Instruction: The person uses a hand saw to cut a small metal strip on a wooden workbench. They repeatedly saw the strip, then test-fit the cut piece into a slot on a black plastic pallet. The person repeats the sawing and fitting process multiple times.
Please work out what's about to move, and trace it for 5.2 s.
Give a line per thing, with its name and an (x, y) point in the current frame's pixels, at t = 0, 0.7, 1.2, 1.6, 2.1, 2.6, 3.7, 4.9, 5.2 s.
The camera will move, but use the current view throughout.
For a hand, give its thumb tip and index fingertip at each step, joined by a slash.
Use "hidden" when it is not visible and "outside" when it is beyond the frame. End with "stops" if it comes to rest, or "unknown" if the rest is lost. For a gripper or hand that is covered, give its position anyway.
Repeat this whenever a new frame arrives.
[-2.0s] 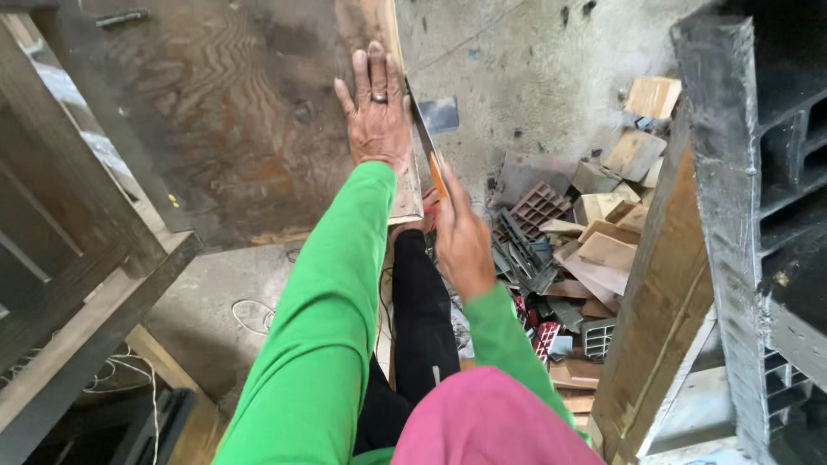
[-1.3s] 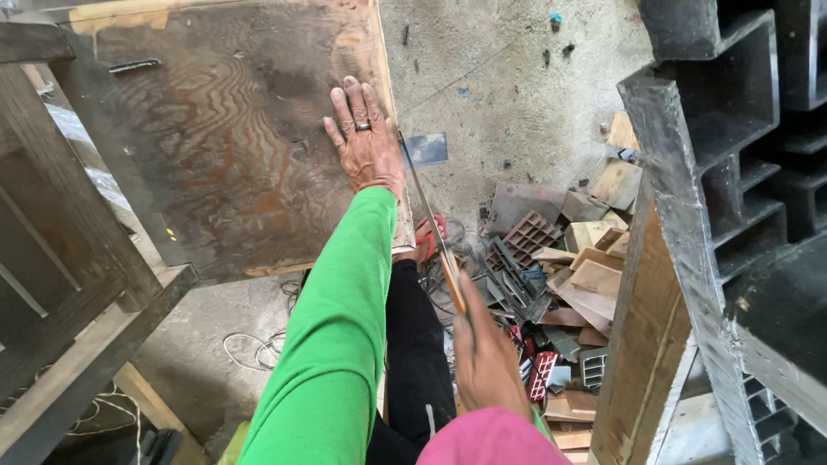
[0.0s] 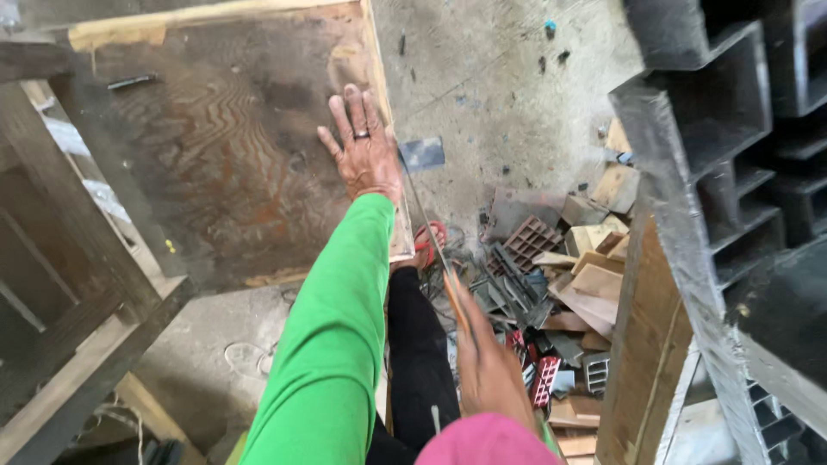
hand saw with orange and black handle: (446, 269) (420, 198) (420, 215) (421, 236) (410, 225) (435, 317) (457, 325) outside outside
small flat gray strip: (419, 155) (418, 152) (420, 151) (424, 148) (433, 171) (435, 174) (467, 262) outside outside
left hand: (391, 126)/(363, 82) (388, 128)/(367, 86) (390, 124)/(369, 83) (397, 121)/(381, 80) (433, 142)/(412, 145) (439, 154)/(413, 153) (446, 262)/(454, 252) outside outside
right hand: (451, 300)/(449, 242) (441, 253)/(444, 223) (445, 277)/(448, 243) (466, 297)/(470, 259) (456, 272)/(461, 239) (491, 387)/(492, 347) outside/(561, 454) outside outside

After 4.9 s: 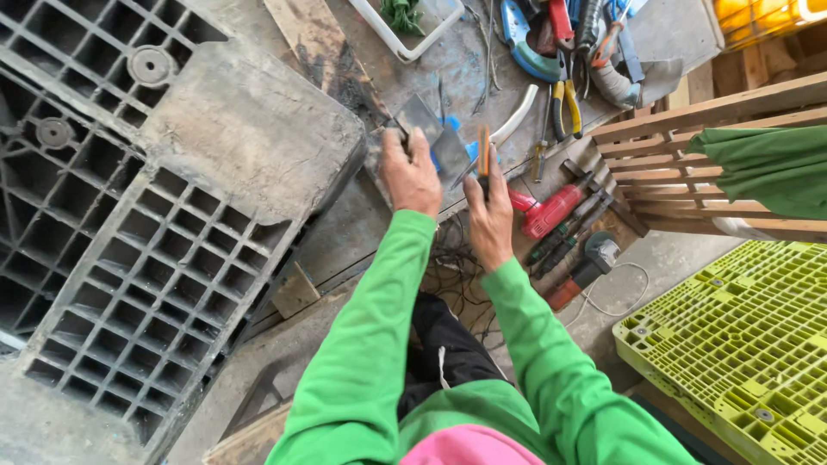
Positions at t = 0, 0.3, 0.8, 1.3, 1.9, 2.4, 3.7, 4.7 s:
hand saw with orange and black handle: (485, 132) (444, 89) (418, 87) (418, 87) (418, 87) hidden hidden hidden
small flat gray strip: (421, 124) (394, 137) (304, 246) outside outside hidden (240, 444) (240, 437)
left hand: (419, 131)/(416, 141) (392, 151)/(387, 138) (319, 288)/(292, 275) outside outside outside (239, 462)/(237, 457) (241, 456)/(239, 450)
right hand: (468, 184)/(496, 148) (447, 139)/(450, 97) (316, 222)/(310, 215) outside (314, 405)/(306, 394) (309, 404)/(315, 399) (248, 437)/(245, 435) (249, 428)/(247, 427)

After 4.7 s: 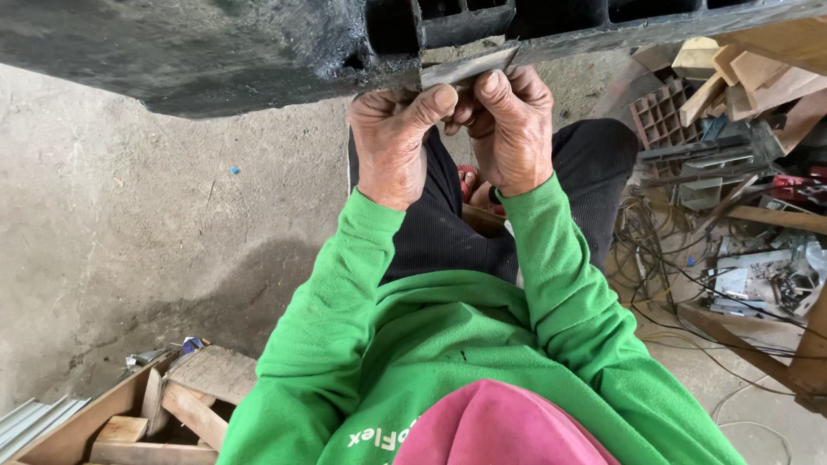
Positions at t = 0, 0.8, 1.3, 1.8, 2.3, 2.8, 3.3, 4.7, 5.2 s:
small flat gray strip: (468, 66) (463, 66) (446, 66) (447, 67) (459, 69) (477, 56) (489, 42) (481, 50) (476, 47)
left hand: (441, 98)/(442, 87) (441, 96)/(439, 83) (428, 88)/(424, 74) (414, 102)/(386, 99) (408, 63)/(422, 14) (436, 66)/(433, 32) (465, 56)/(445, 36) (468, 64)/(431, 54) (461, 63)/(433, 56)
right hand: (492, 77)/(475, 78) (487, 86)/(480, 85) (515, 73)/(521, 61) (481, 70)/(473, 80) (497, 74)/(486, 74) (496, 72)/(486, 71) (493, 64)/(485, 64) (477, 71)/(469, 74) (476, 65)/(471, 73)

